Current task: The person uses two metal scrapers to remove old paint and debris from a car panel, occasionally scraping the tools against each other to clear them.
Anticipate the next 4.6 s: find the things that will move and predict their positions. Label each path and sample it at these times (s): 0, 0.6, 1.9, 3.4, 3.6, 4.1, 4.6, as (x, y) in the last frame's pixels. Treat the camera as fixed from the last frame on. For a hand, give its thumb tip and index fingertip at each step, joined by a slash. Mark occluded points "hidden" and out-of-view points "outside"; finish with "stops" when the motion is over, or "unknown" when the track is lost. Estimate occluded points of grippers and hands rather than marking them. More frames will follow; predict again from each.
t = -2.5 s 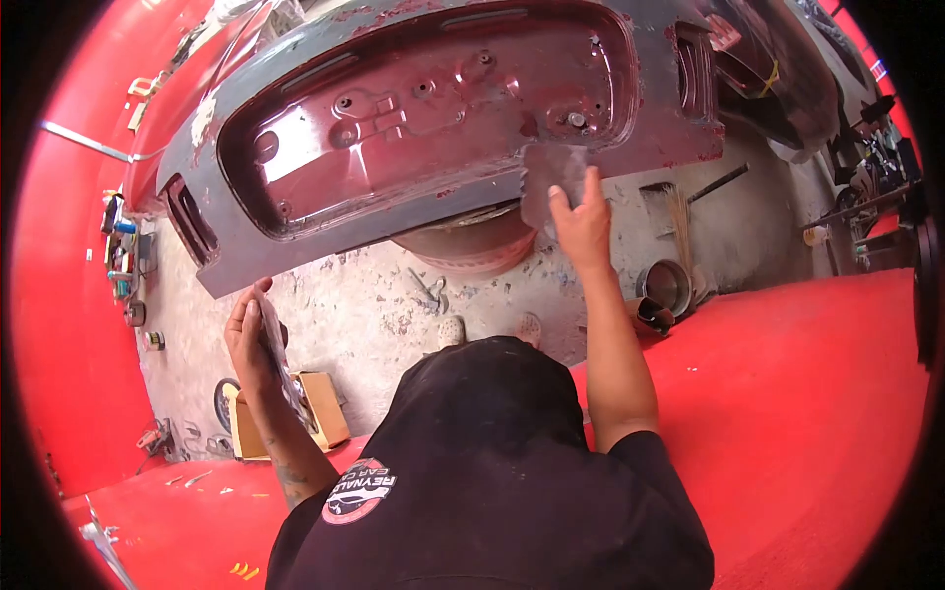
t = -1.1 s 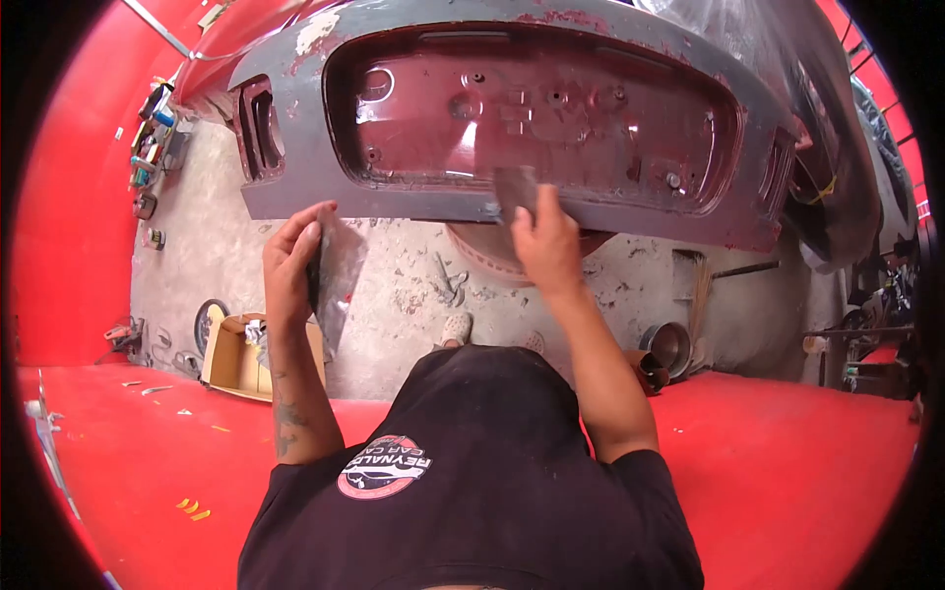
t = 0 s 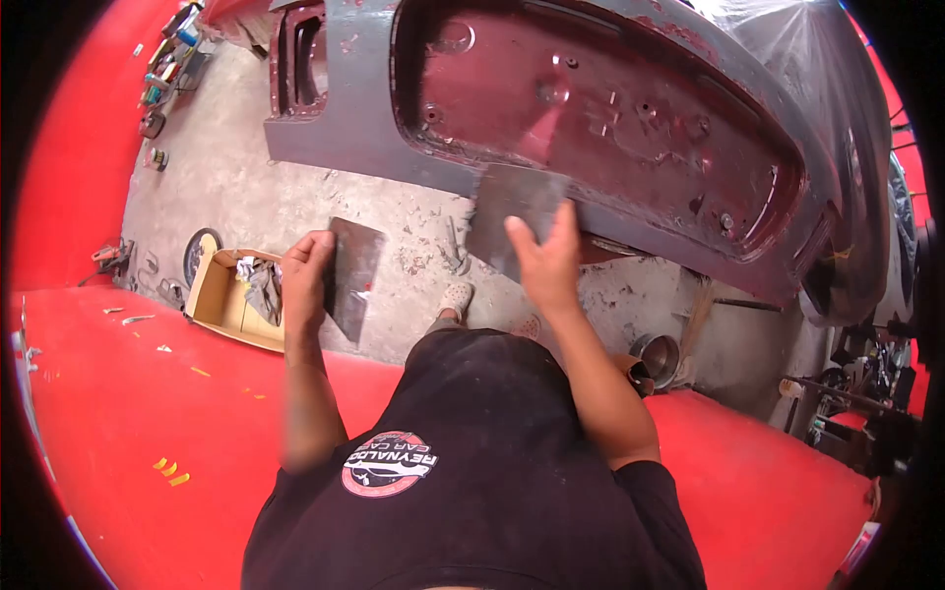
metal scraper blade: (515, 218) (625, 347) (757, 314) (755, 304) (760, 309) (748, 306) (775, 297)
metal scraper blade: (353, 276) (589, 296) (529, 287) (518, 312) (507, 311) (515, 310) (502, 309)
left hand: (327, 236)/(340, 241) (603, 257)/(585, 254) (546, 238)/(535, 250) (536, 257)/(522, 269) (524, 259)/(512, 273) (534, 257)/(520, 269) (516, 256)/(504, 270)
right hand: (515, 217)/(532, 194) (632, 340)/(644, 328) (761, 312)/(769, 310) (762, 310)/(774, 301) (764, 311)/(778, 305) (758, 312)/(770, 304) (773, 297)/(788, 285)

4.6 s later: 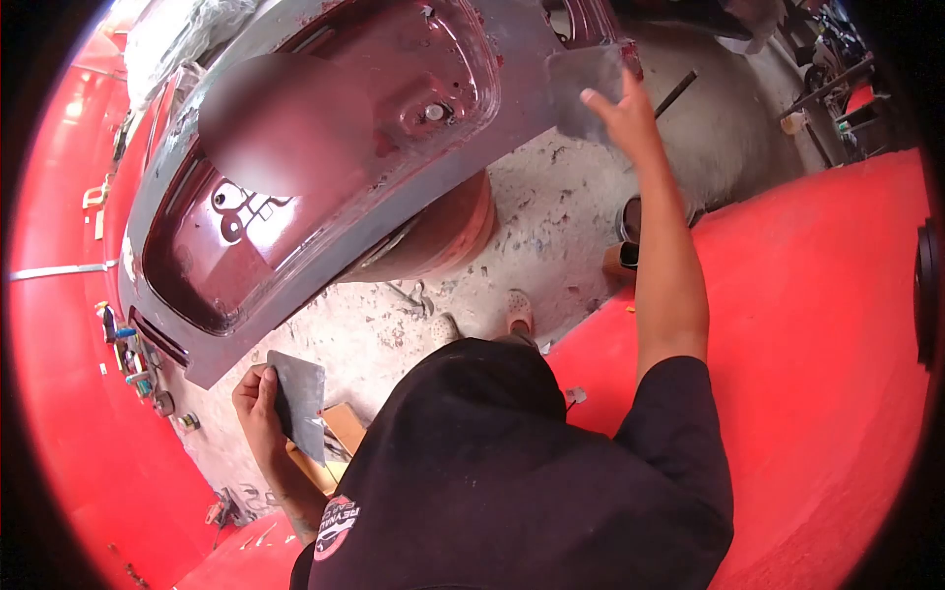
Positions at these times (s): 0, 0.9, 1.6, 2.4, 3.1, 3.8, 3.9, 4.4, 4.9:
metal scraper blade: (586, 91) (488, 145) (489, 176) (560, 148) (509, 67) (542, 74) (543, 74) (545, 82) (610, 144)
metal scraper blade: (298, 401) (303, 402) (305, 398) (295, 401) (292, 387) (275, 396) stops
left hand: (269, 369)/(278, 379) (272, 372)/(281, 378) (272, 366)/(282, 371) (267, 370)/(277, 380) (261, 355)/(270, 363) (249, 367)/(260, 374) (250, 367)/(259, 374) (248, 363)/(260, 371) (248, 359)/(258, 366)
right hand: (577, 97)/(590, 62) (499, 136)/(516, 91) (488, 189)/(502, 153) (560, 144)/(589, 119) (514, 52)/(541, 36) (533, 58)/(564, 39) (536, 66)/(564, 49) (538, 72)/(563, 51) (617, 139)/(634, 129)

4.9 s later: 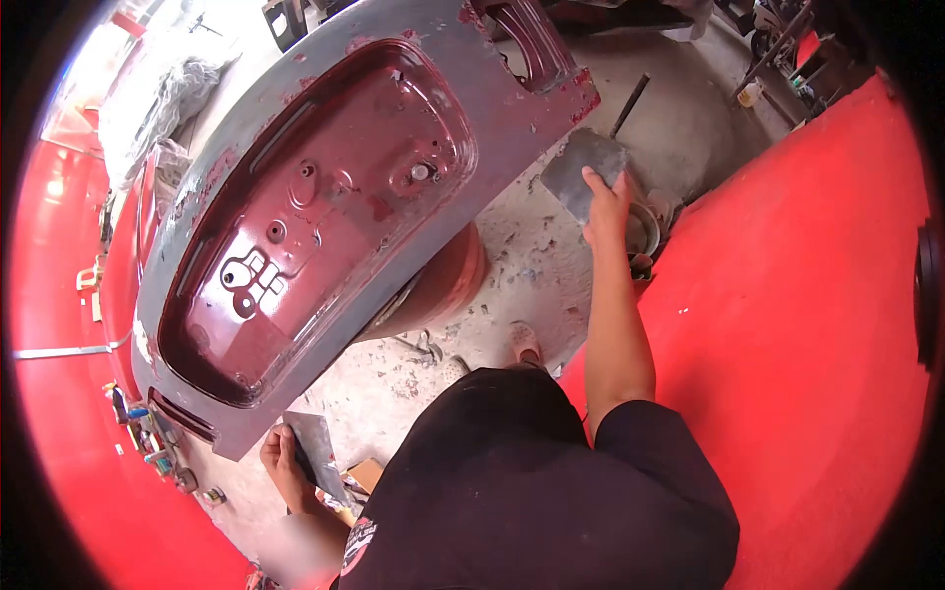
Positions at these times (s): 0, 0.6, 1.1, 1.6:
metal scraper blade: (582, 171) (532, 102) (541, 111) (544, 105)
metal scraper blade: (314, 453) (324, 447) (332, 430) (272, 392)
left hand: (282, 425)/(292, 431) (289, 420)/(299, 427) (295, 396)/(306, 406) (239, 355)/(251, 361)
right hand: (587, 166)/(600, 152) (532, 100)/(552, 84) (545, 106)/(567, 91) (545, 97)/(566, 80)

